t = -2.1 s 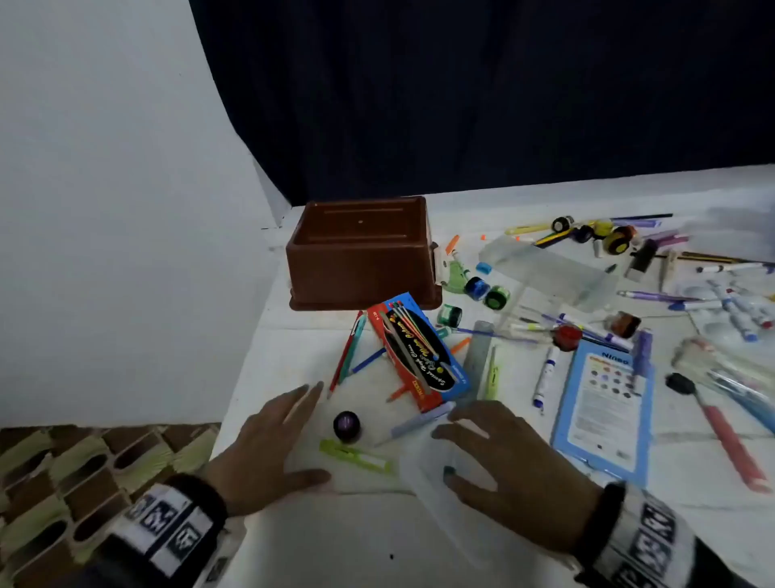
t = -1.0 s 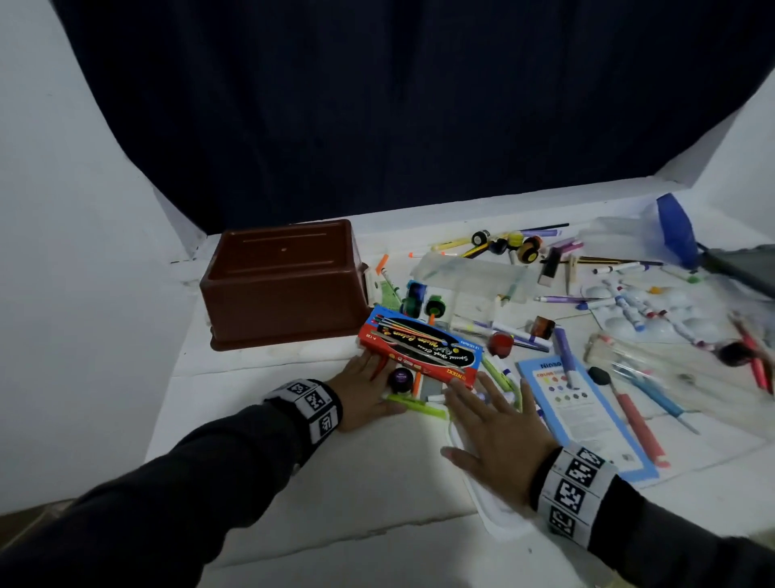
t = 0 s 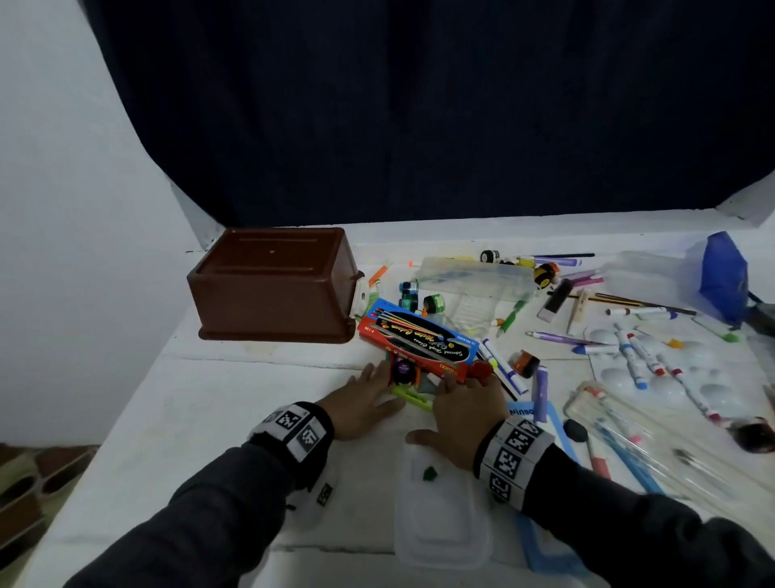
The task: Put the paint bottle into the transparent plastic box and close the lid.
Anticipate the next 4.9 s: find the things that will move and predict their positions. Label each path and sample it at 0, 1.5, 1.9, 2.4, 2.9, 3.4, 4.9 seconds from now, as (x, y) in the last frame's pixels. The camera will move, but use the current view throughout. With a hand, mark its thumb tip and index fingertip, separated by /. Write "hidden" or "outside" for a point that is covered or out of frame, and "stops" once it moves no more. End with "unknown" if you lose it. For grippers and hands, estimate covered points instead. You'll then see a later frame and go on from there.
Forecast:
brown plastic bin: (275, 285) (269, 283) (248, 280) (189, 327) (175, 369) (148, 489) (566, 499)
flat blue marker package: (545, 485) hidden (542, 467) stops
left hand: (403, 400)/(396, 356) (206, 259)/(206, 246) (183, 292)/(170, 257) (76, 311)/(105, 289) (93, 401)/(21, 334) outside/(32, 451) (756, 366)/(768, 360)
right hand: (404, 435)/(442, 396) (323, 266)/(339, 281) (315, 293)/(319, 265) (292, 303)/(315, 274) (289, 404)/(323, 329) (310, 466)/(315, 427) outside

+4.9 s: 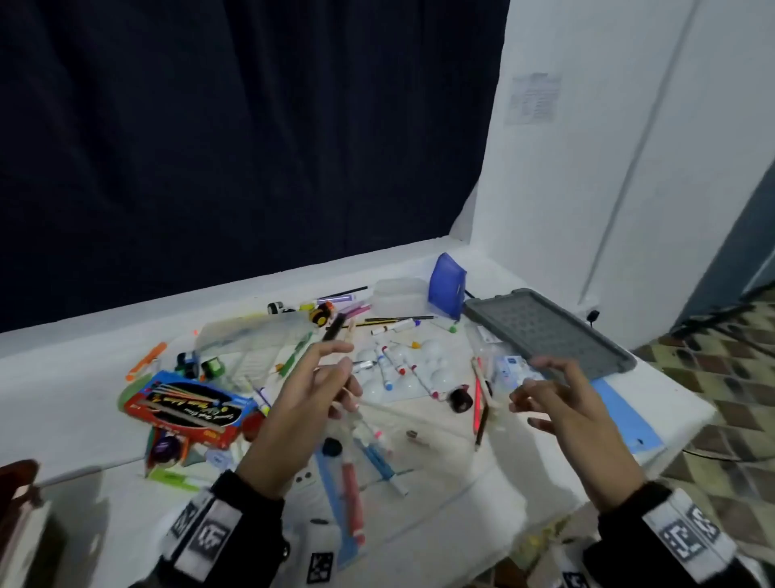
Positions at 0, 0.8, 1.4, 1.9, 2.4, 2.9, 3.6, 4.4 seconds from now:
gray bin lid: (547, 333) (547, 335) (550, 338) (486, 302) (343, 345) (159, 423) outside outside
left hand: (346, 359)/(361, 351) (492, 301)/(490, 290) (480, 282)/(480, 287) (390, 296)/(400, 293) (226, 427)/(234, 420) outside outside outside
right hand: (528, 381)/(526, 370) (595, 348)/(606, 344) (613, 345)/(602, 329) (540, 280)/(533, 284) (416, 309)/(429, 320) (307, 332)/(273, 332) (56, 293)/(31, 287) outside/(8, 394)

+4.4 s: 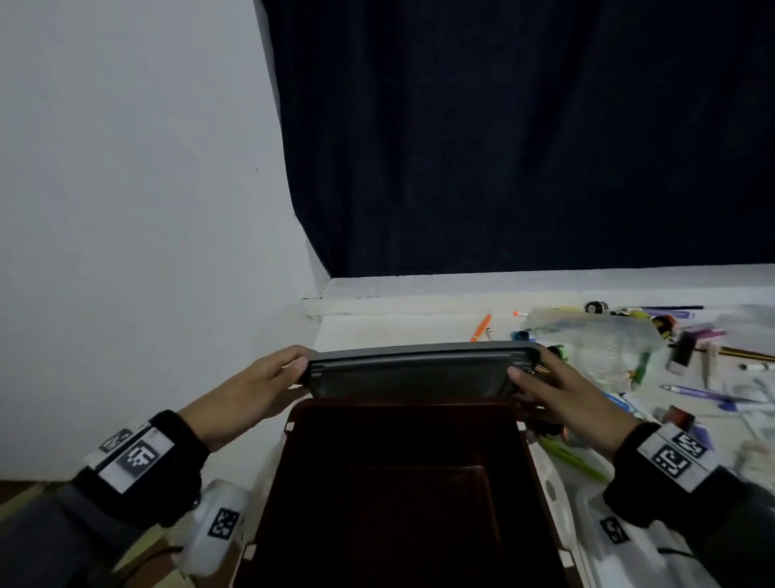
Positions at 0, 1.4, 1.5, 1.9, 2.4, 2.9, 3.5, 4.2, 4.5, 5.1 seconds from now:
transparent plastic box: (593, 332) (593, 332) (593, 332) (593, 332) (604, 337) (608, 334) (735, 330) outside outside outside
left hand: (306, 356)/(330, 368) outside outside (769, 389)/(732, 348) (655, 337)/(649, 301) (647, 339)/(659, 299) outside/(750, 288) outside outside outside
right hand: (510, 369)/(506, 340) outside outside outside outside outside outside outside outside outside

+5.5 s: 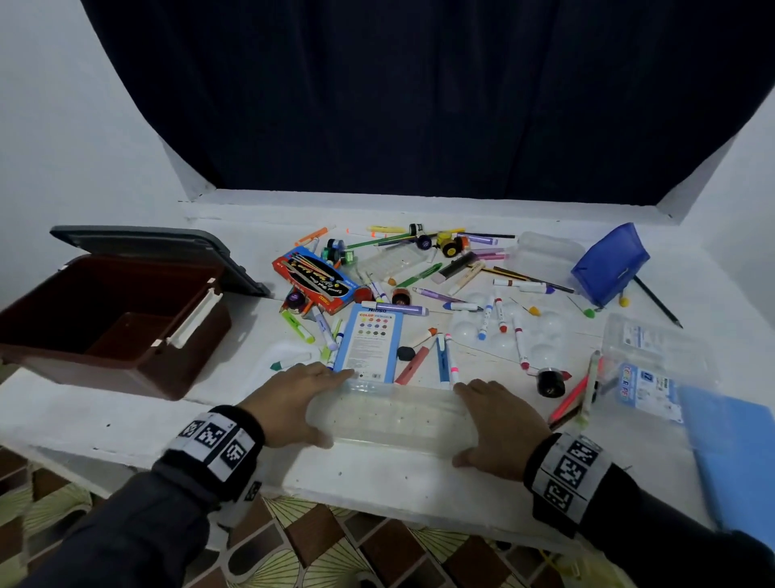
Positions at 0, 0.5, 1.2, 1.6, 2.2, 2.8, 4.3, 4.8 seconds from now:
transparent plastic box: (391, 416) (403, 382) (415, 368) (425, 372) (422, 371) (408, 372) (417, 378) (417, 378)
transparent box lid: (391, 436) (402, 400) (410, 393) (414, 398) (419, 392) (407, 393) (414, 389) (414, 389)
flat blue marker package: (369, 344) (378, 317) (381, 301) (378, 293) stops
left hand: (337, 440)/(354, 364) (347, 394)/(365, 339) (352, 379)/(373, 333) (355, 381)/(373, 335) (358, 381)/(380, 322) (360, 380)/(375, 325) (311, 308)/(319, 290) (303, 300)/(314, 291)
right hand: (444, 455)/(451, 380) (445, 409)/(454, 348) (448, 389)/(454, 329) (460, 389)/(459, 338) (450, 381)/(454, 327) (456, 383)/(448, 330) (387, 255)/(378, 245) (393, 258)/(389, 257)

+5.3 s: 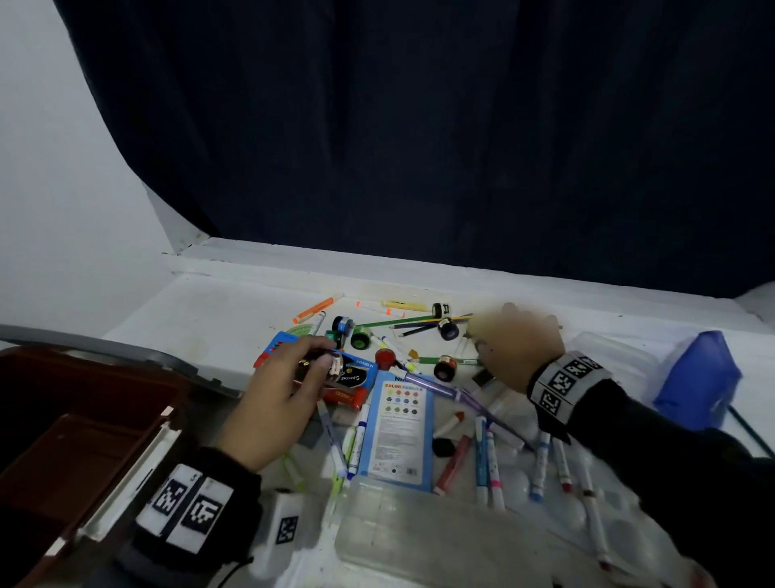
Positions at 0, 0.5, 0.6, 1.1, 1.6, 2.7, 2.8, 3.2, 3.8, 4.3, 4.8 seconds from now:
purple paint bottle: (327, 361) (328, 404) (329, 415) (367, 492) (364, 494) stops
brown-orange paint bottle: (446, 369) (443, 370) (442, 369) (414, 491) (397, 505) stops
teal-green paint bottle: (334, 338) (334, 338) (334, 338) (334, 338) (334, 338) (334, 338) (334, 338) (339, 337) (344, 336) (358, 300) (405, 452)
red paint bottle: (385, 359) (385, 359) (385, 359) (385, 359) (385, 359) (385, 359) (385, 359) (383, 358) (408, 339) (434, 320) (455, 459)
left hand: (329, 357)/(336, 347) (326, 415)/(330, 388) (330, 428)/(336, 401) (377, 508)/(389, 473) (370, 513)/(369, 499) (362, 490)/(369, 442) (355, 442)/(365, 410) (334, 334)/(341, 320) (341, 342)/(341, 326) (365, 308)/(368, 288) (416, 475)/(421, 429)
right hand: (485, 341)/(493, 326) (459, 379)/(438, 363) (449, 377)/(437, 355) (404, 503)/(401, 483) (395, 515)/(393, 492) (378, 530)/(387, 462) (375, 488)/(388, 440) (401, 361)/(385, 358) (397, 359)/(382, 355) (429, 329)/(429, 315) (453, 469)/(444, 445)

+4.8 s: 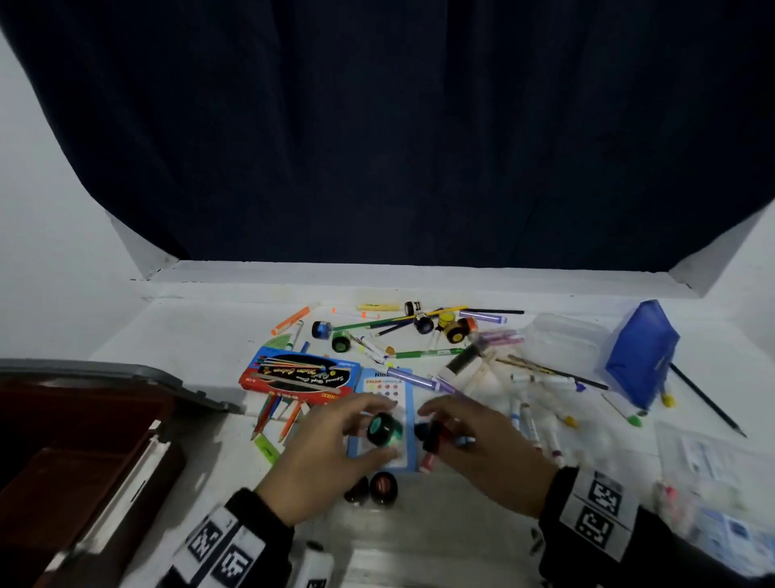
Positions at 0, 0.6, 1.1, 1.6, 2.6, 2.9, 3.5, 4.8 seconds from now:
teal-green paint bottle: (384, 429) (413, 489) (412, 487) (414, 487) (414, 489) (414, 487) hidden hidden
red paint bottle: (432, 434) (447, 487) (443, 490) (443, 490) (443, 491) (442, 490) hidden hidden
blue paint bottle: (321, 330) (321, 330) (321, 330) (321, 330) (321, 330) (321, 330) (322, 327) (368, 319)
green paint bottle: (341, 343) (341, 343) (341, 343) (341, 343) (341, 343) (341, 343) (341, 343) (417, 332)
left hand: (397, 450)/(397, 409) (416, 495)/(425, 473) (417, 496)/(419, 470) (418, 493)/(414, 461) (420, 497)/(418, 439) (390, 399)/(383, 394) (319, 331)/(324, 305) (377, 319)/(379, 303)
right hand: (430, 442)/(419, 421) (438, 494)/(431, 471) (436, 496)/(430, 464) (436, 502)/(435, 465) (429, 506)/(430, 459) (426, 407)/(424, 388) (371, 328)/(360, 315) (417, 326)/(400, 324)

